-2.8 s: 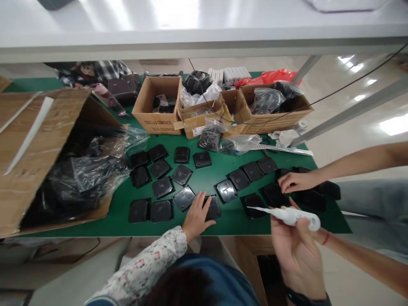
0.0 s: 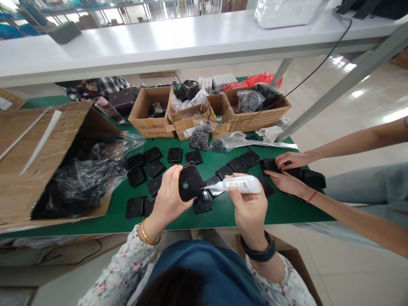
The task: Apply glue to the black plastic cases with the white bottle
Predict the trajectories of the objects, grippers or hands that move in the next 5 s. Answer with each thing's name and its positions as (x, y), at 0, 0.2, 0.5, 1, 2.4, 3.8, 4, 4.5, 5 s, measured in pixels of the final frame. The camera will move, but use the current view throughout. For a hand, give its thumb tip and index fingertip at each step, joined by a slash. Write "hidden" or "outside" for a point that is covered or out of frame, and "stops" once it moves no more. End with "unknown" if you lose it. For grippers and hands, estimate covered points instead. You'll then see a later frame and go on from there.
white glue bottle: (241, 184) (239, 187) (236, 192) (236, 193) (226, 224) (258, 190) (254, 190) (241, 188) (228, 189)
black square plastic case: (190, 183) (190, 184) (190, 186) (189, 188) (189, 183) (184, 205) stops
black square plastic case: (150, 207) (150, 207) (150, 207) (150, 207) (150, 207) (150, 207) (150, 207) (161, 209) (163, 190)
left hand: (191, 191)/(184, 167) (192, 192)/(183, 168) (192, 193)/(183, 170) (191, 194)/(181, 170) (196, 195)/(183, 169) (184, 218)/(184, 196) (176, 216)/(175, 193) (168, 217)/(162, 192) (168, 201)/(160, 178)
right hand: (229, 186)/(236, 176) (224, 188)/(231, 178) (219, 194)/(227, 184) (219, 196)/(225, 186) (209, 216)/(218, 207) (255, 185)/(257, 183) (252, 185)/(255, 183) (240, 184)/(243, 183) (232, 183)/(230, 183)

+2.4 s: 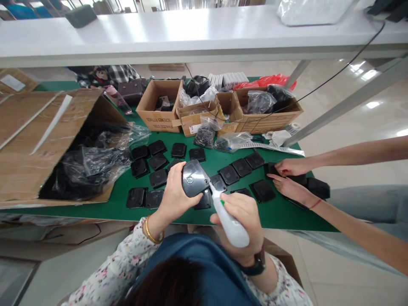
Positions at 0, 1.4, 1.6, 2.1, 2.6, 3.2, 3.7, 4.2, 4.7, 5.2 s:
white glue bottle: (231, 223) (263, 193) (259, 192) (245, 189) (231, 189) (228, 184) (226, 188) (218, 189) (218, 190) (213, 200)
black square plastic case: (194, 178) (186, 202) stops
black square plastic case: (154, 199) (154, 199) (154, 199) (161, 201) (166, 183) (171, 182) (170, 184) (170, 183) (174, 180) (176, 179)
left hand: (199, 191)/(188, 165) (184, 212)/(186, 191) (175, 210)/(177, 187) (167, 210)/(164, 186) (169, 195)/(164, 171) (177, 190)/(170, 166) (176, 192)/(169, 167) (177, 190)/(167, 165) (180, 187)/(171, 162) (181, 186)/(172, 162)
right hand: (213, 214)/(224, 206) (260, 188)/(262, 186) (257, 187)/(260, 185) (244, 185)/(247, 184) (236, 183)/(234, 183) (224, 181)/(227, 177) (217, 186)/(222, 179) (205, 190)/(211, 181) (202, 191)/(210, 183) (197, 200)/(204, 189)

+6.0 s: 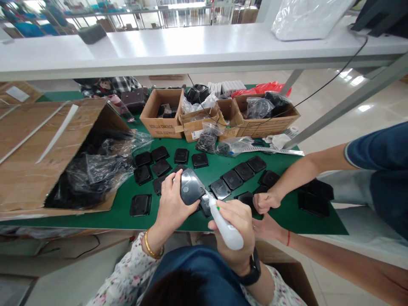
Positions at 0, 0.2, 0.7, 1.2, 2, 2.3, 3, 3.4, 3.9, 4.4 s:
white glue bottle: (226, 226) (218, 232) (218, 216) (248, 220) (257, 203) (271, 221) (239, 212) (212, 202) (204, 202) (194, 197)
black square plastic case: (191, 187) (192, 187) (198, 191) (195, 186) (189, 178) (197, 181) stops
black square plastic case: (200, 160) (200, 160) (200, 160) (200, 160) (200, 160) (200, 159) (189, 171) (170, 178) (167, 176) (168, 173)
left hand: (195, 198)/(183, 170) (196, 196)/(184, 170) (196, 198)/(193, 173) (201, 198)/(190, 170) (192, 188)/(187, 169) (198, 171)/(201, 160) (185, 178)/(190, 152) (167, 185)/(167, 157) (163, 183)/(162, 155) (163, 180)/(162, 153)
right hand: (211, 219)/(218, 212) (211, 225)/(211, 220) (214, 211)/(208, 205) (233, 218)/(243, 207) (252, 199)/(254, 195) (262, 216)/(266, 212) (244, 206)/(243, 204) (211, 195)/(217, 195) (201, 195)/(209, 193) (183, 192)/(196, 185)

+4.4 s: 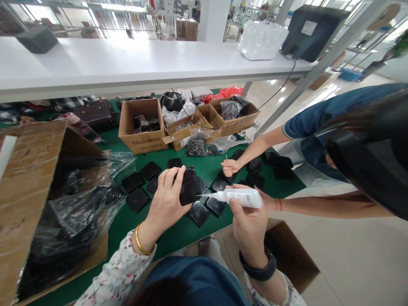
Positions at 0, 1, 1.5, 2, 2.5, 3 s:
white glue bottle: (242, 198) (238, 199) (225, 214) (203, 235) (202, 230) (254, 231)
black square plastic case: (189, 187) (192, 183) (191, 182) (190, 181) (196, 181) (202, 185)
left hand: (190, 195)/(185, 168) (193, 190)/(189, 163) (193, 190)/(188, 163) (194, 190)/(183, 163) (197, 188)/(189, 163) (205, 196)/(197, 165)
right hand: (230, 198)/(236, 188) (220, 199)/(226, 190) (210, 212)/(215, 200) (201, 227)/(196, 222) (207, 226)/(197, 215) (236, 223)/(250, 214)

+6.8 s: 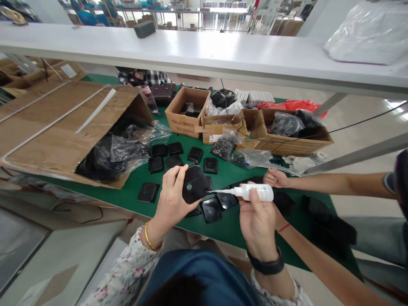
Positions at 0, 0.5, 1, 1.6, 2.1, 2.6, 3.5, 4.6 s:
white glue bottle: (255, 193) (248, 191) (249, 195) (238, 190) (232, 195) (220, 216) (192, 265) (260, 244)
black square plastic case: (194, 184) (186, 185) (185, 186) (183, 185) (181, 188) (179, 193) (176, 195) (185, 203)
left hand: (198, 194)/(188, 166) (192, 194)/(180, 166) (191, 194)/(178, 166) (190, 193)/(174, 165) (189, 195)/(172, 168) (186, 198)/(170, 173) (186, 202)/(165, 175) (191, 215)/(178, 180)
right hand: (252, 188)/(254, 184) (243, 187)/(246, 181) (231, 194)/(240, 182) (214, 194)/(225, 178) (210, 197)/(219, 184) (202, 214)/(206, 203) (190, 245)/(182, 247) (235, 241)/(249, 225)

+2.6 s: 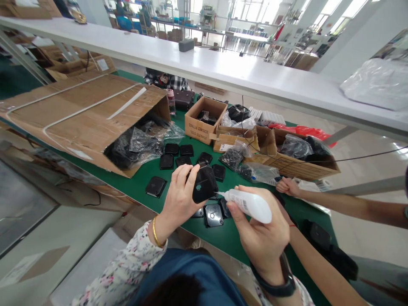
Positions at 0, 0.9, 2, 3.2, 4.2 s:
white glue bottle: (249, 204) (218, 241) (280, 232) (305, 220) (291, 219)
black square plastic case: (204, 184) (200, 186) (206, 195) (199, 165) (206, 172)
left hand: (205, 192)/(199, 166) (204, 196)/(193, 168) (207, 208)/(202, 174) (197, 175)/(199, 159) (200, 167)/(211, 156)
right hand: (231, 201)/(237, 192) (214, 228)/(214, 224) (258, 227)/(271, 216) (305, 216)/(300, 210) (295, 216)/(296, 214)

